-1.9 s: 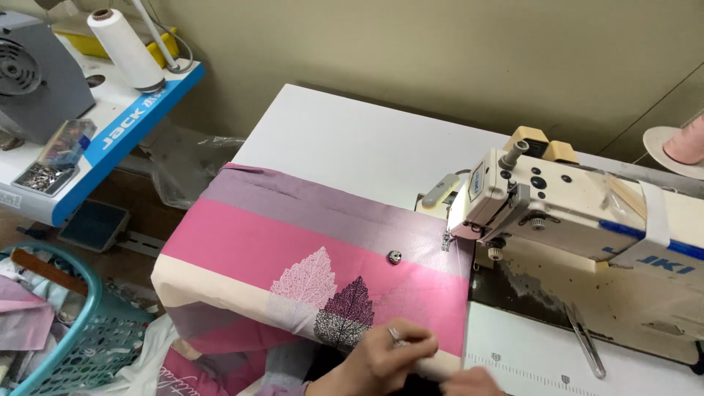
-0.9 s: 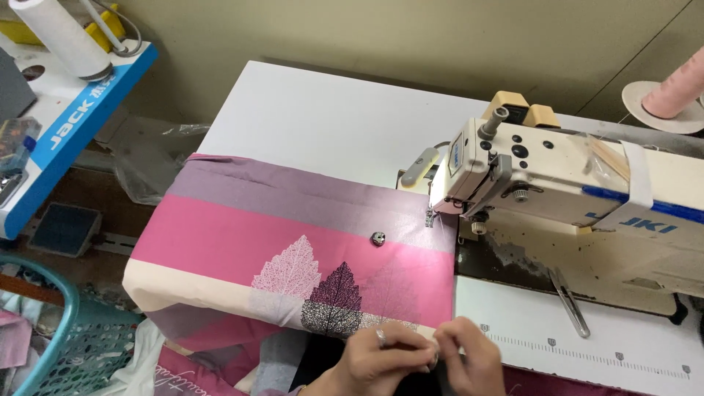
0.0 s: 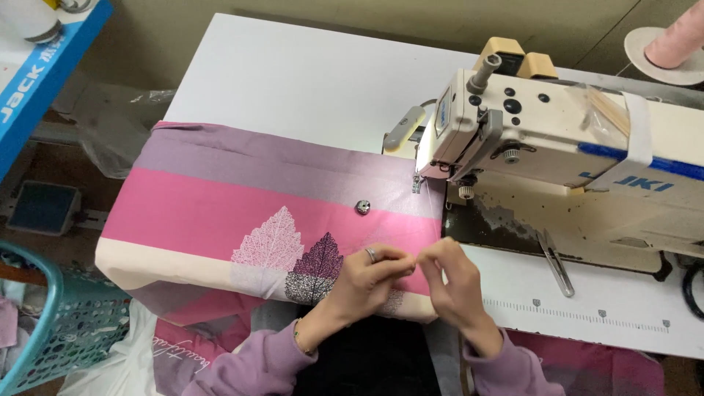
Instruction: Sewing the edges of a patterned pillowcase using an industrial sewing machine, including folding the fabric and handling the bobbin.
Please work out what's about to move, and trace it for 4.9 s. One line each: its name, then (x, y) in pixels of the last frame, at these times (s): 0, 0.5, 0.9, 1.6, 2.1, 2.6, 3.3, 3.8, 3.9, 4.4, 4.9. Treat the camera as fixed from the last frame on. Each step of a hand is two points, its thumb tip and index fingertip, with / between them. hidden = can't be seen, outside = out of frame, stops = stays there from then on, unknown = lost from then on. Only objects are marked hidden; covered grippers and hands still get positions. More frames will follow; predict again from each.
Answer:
small metal bobbin: (411, 265) (407, 242) (393, 282) (401, 324) (424, 322) (424, 319) (413, 270) (412, 247) (418, 260) (415, 288) (382, 277)
thin pale sewing thread: (428, 215) hidden hidden hidden hidden (449, 243) hidden hidden hidden (433, 241) (381, 330)
left hand: (399, 268)/(413, 261) (403, 247)/(409, 244) (383, 284)/(397, 279) (399, 324)/(407, 320) (410, 320)/(417, 316) (410, 316)/(419, 310) (409, 278)/(414, 273) (408, 252)/(413, 247) (409, 255)/(413, 249) (410, 288)/(414, 282) (369, 289)/(382, 283)
right hand: (423, 256)/(424, 269) (413, 245)/(415, 252) (402, 323)/(393, 323) (404, 338)/(406, 339) (422, 309)/(419, 316) (433, 296)/(428, 304) (423, 258)/(420, 265) (423, 242)/(420, 248) (423, 237)/(421, 248) (440, 241)/(435, 239) (396, 342)/(392, 338)

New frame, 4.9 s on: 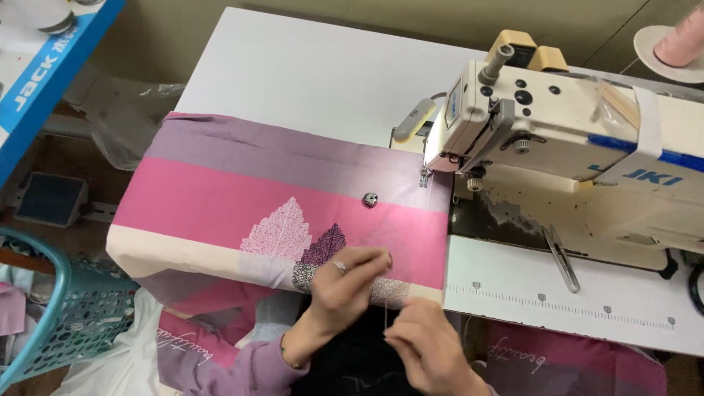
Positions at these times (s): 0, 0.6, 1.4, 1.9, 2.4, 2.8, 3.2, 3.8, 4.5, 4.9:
small metal bobbin: (388, 262) (395, 315) (409, 305) (415, 298) (413, 281) (410, 236) (416, 265) (397, 303) (402, 290) (417, 304)
thin pale sewing thread: (386, 314) (395, 330) (423, 258) (438, 219) (442, 211) (432, 207) (418, 243) (395, 326) (398, 305) hidden
left hand: (375, 273)/(388, 267) (385, 316)/(393, 310) (395, 320)/(409, 314) (406, 305)/(413, 301) (400, 280)/(411, 277) (402, 246)/(411, 243) (393, 269)/(414, 262) (388, 314)/(400, 308) (398, 300)/(404, 293) (403, 301)/(411, 295)
right hand: (401, 326)/(397, 322) (401, 345)/(397, 347) (420, 333)/(411, 335) (429, 299)/(426, 311) (424, 265)/(423, 273) (417, 250)/(417, 255) (421, 221)/(416, 228) (410, 326)/(402, 333) (413, 307)/(407, 311) (418, 284)/(414, 286)

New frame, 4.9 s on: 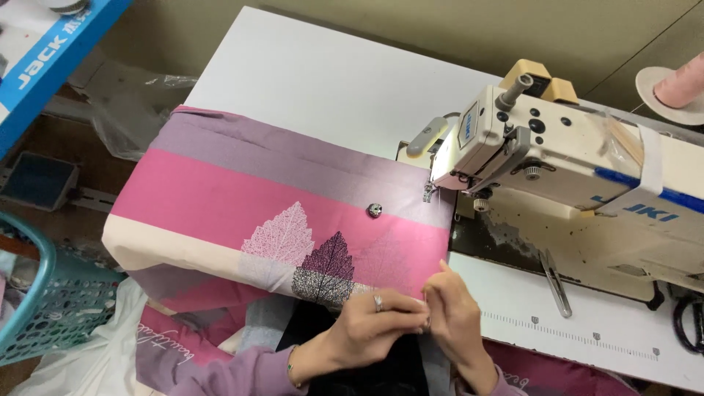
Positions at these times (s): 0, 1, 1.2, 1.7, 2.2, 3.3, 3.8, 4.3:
small metal bobbin: (426, 319) (412, 323) (408, 310) (414, 289) (427, 257) (420, 316) (431, 310) (435, 298)
thin pale sewing thread: hidden hidden hidden (443, 219) hidden hidden hidden (456, 227)
left hand: (412, 314)/(421, 309) (396, 326)/(409, 324) (395, 321)/(408, 315) (404, 294)/(414, 292) (415, 264)/(426, 260) (405, 317)/(417, 314) (415, 306)/(426, 302) (419, 291)/(432, 288)
right hand: (425, 298)/(420, 300) (421, 330)/(417, 336) (411, 329)/(404, 331) (429, 302)/(423, 308) (432, 269)/(427, 274) (417, 328)/(408, 334) (424, 315)/(421, 311) (441, 284)/(434, 287)

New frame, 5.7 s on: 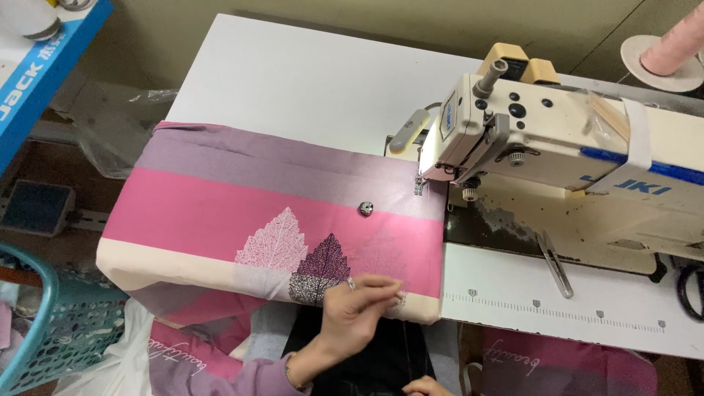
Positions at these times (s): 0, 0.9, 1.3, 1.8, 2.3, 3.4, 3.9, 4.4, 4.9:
small metal bobbin: (399, 294) (407, 317) (403, 304) (401, 297) (407, 293) (409, 269) (413, 245) (406, 288) (405, 328)
thin pale sewing thread: hidden hidden hidden (397, 316) (401, 313) hidden hidden hidden (397, 348)
left hand: (397, 297)/(399, 290) (396, 321)/(406, 317) (394, 311)/(401, 306) (393, 303)/(401, 299) (396, 297)/(406, 296) (406, 280)/(408, 273) (409, 254)/(412, 245) (399, 292)/(404, 287) (394, 335)/(405, 329)
right hand: (416, 394)/(428, 392) (411, 325)/(407, 330) (408, 331)/(403, 332) (407, 319)/(400, 314) (411, 317)/(402, 308) (422, 279)/(419, 283) (420, 258)/(420, 264) (425, 285)/(419, 290) (402, 357)/(396, 358)

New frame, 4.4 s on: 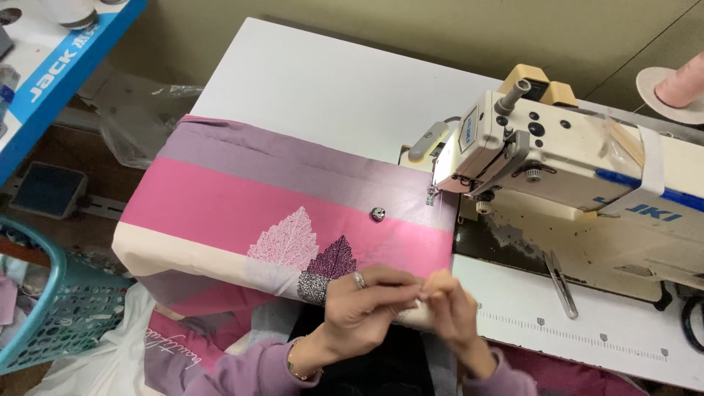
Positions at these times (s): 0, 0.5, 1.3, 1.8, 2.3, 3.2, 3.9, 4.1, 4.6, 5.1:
small metal bobbin: (421, 291) (415, 332) (418, 304) (425, 280) (434, 258) (439, 350) (434, 353) (431, 327) (428, 292) (422, 269)
thin pale sewing thread: hidden (403, 351) (446, 241) hidden hidden hidden (454, 249) hidden hidden hidden
left hand: (414, 295)/(419, 290) (404, 338)/(415, 332) (407, 306)/(417, 302) (414, 283)/(423, 278) (429, 265)/(433, 256) (423, 355)/(440, 349) (417, 346)/(430, 344) (420, 329)/(430, 324) (417, 294)/(427, 292) (410, 274)/(422, 271)
right hand: (434, 292)/(427, 297) (406, 361)/(399, 363) (420, 326)/(409, 324) (429, 297)/(422, 305) (432, 262)/(429, 265) (433, 372)/(443, 375) (440, 328)/(435, 327) (434, 331)/(428, 331) (433, 308)/(430, 313) (425, 284)/(422, 286)

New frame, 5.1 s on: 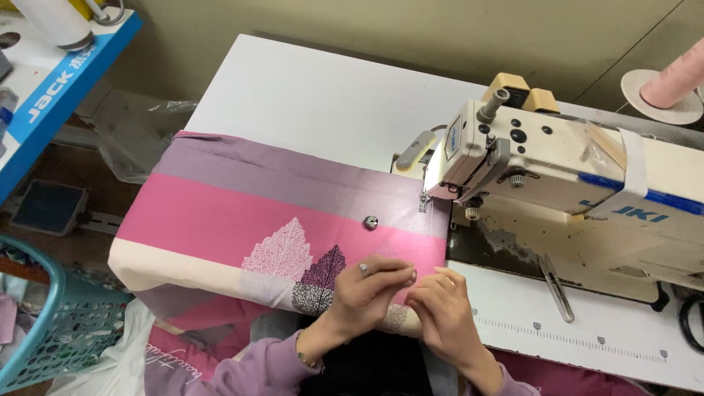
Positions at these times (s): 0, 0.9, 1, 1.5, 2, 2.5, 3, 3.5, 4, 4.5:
small metal bobbin: (414, 275) (433, 345) (433, 348) (436, 371) (414, 331) (419, 310) (413, 270) (422, 257) (425, 299) (429, 346)
thin pale sewing thread: hidden (434, 301) (440, 342) (445, 250) hidden hidden hidden hidden (440, 337) (446, 237)
left hand: (402, 280)/(413, 278) (420, 351)/(432, 345) (424, 391)/(434, 382) (419, 370)/(432, 366) (401, 337)/(412, 332) (406, 316)/(416, 310) (405, 281)/(414, 275) (412, 262)/(422, 258) (423, 394)/(434, 384) (411, 350)/(428, 347)
right hand: (419, 290)/(415, 292) (428, 260)/(425, 269) (440, 292)/(431, 297) (445, 345)/(440, 342) (420, 348)/(414, 345) (425, 321)/(418, 327) (421, 289)/(418, 289) (426, 254)/(422, 260) (435, 278)/(431, 276) (461, 338)/(452, 347)

